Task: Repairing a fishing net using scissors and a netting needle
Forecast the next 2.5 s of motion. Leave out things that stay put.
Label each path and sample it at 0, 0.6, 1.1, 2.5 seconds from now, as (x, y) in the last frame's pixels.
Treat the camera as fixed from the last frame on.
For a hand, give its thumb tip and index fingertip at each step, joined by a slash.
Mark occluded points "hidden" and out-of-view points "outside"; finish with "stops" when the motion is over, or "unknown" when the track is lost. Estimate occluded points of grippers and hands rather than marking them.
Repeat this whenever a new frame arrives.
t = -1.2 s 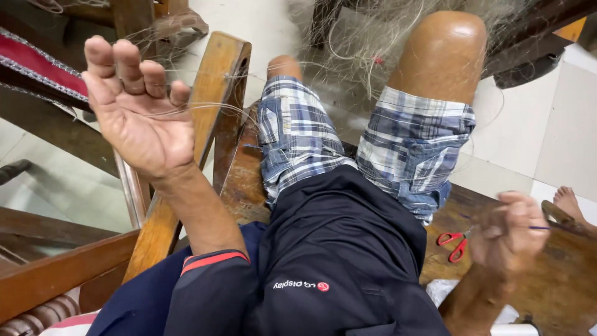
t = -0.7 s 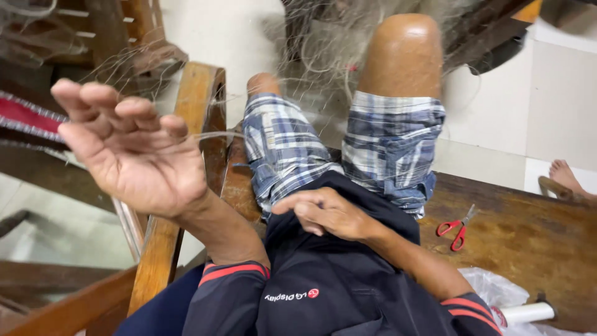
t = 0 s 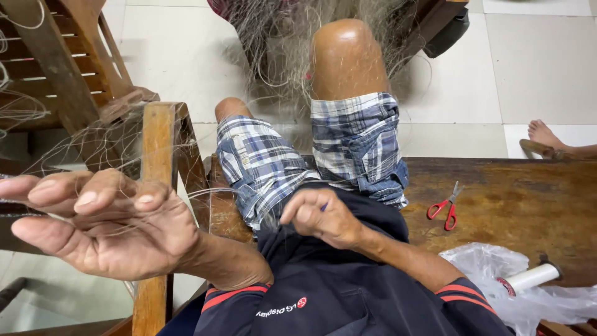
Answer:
clear nylon fishing net: (280, 65) (291, 52) (283, 61) (282, 56)
blue netting needle: (323, 207) (325, 177) (396, 172) (513, 177)
left hand: (18, 231)/(14, 188) (48, 245)/(52, 203) (120, 208)/(125, 172) (242, 163)/(258, 163)
right hand: (301, 209)/(284, 215) (315, 175)/(281, 144) (452, 131)/(432, 109) (539, 157)/(525, 159)

